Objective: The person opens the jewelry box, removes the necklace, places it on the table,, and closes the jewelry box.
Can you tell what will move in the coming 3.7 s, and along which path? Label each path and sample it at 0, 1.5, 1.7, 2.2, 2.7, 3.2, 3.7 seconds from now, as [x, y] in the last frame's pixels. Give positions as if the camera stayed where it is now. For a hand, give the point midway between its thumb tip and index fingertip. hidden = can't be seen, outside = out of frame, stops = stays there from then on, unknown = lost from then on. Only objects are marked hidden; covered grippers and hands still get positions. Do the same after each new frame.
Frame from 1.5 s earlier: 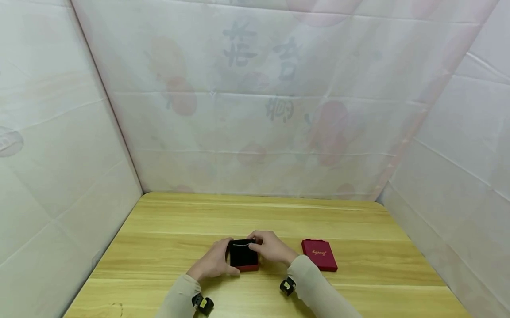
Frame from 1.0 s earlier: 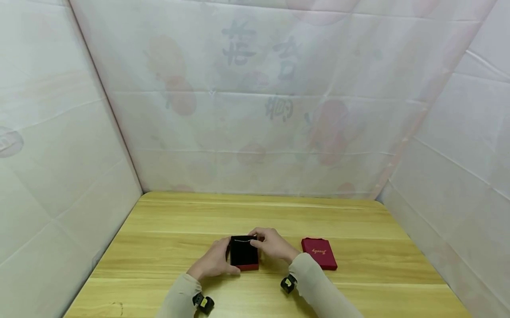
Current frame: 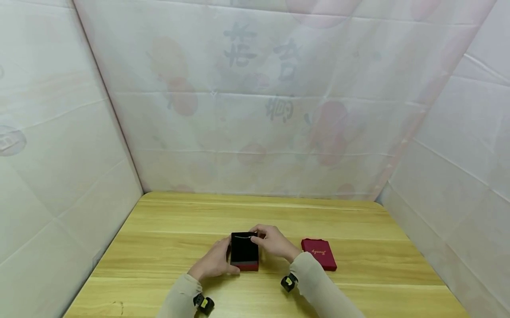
right hand: [256, 238] [256, 236] [256, 236] [257, 236] [256, 237] [259, 235] [263, 230]

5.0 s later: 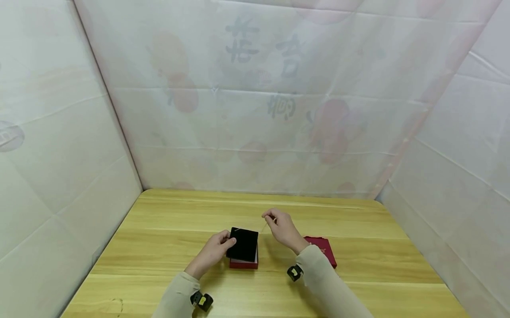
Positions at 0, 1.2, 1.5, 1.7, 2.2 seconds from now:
thin silver necklace: [262, 227] [269, 226] [271, 225] [272, 223] [276, 219]
right hand: [270, 219] [284, 208] [286, 206] [286, 203] [297, 193]

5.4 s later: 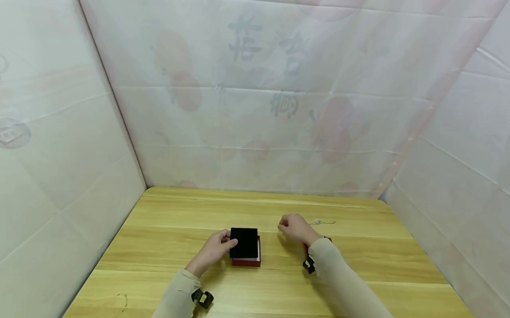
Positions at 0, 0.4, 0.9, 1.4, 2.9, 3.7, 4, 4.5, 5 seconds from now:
black foam jewelry insert: [244, 243] [245, 242] [246, 242] [247, 241] [249, 241] [251, 239] stops
right hand: [286, 229] [281, 229] [270, 228] [262, 232] [267, 237] [270, 235] stops

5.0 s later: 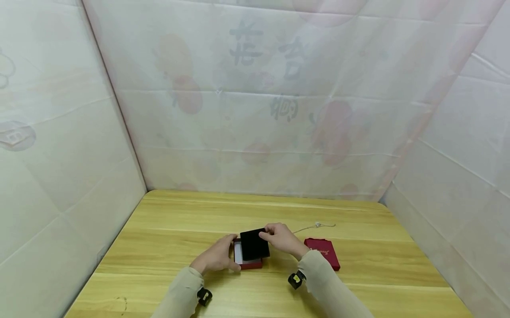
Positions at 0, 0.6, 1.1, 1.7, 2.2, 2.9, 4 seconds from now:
right hand: [273, 237] [271, 240] [270, 242] [267, 244] [265, 244] [263, 245] [258, 246]

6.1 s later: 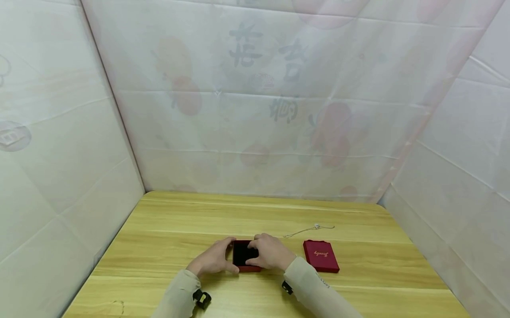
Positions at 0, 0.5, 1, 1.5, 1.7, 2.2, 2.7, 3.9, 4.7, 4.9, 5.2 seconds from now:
right hand: [254, 258] [253, 259] [254, 259] [261, 248] [266, 248] [280, 244] [293, 243] [322, 248] [328, 257] [330, 258] [332, 258]

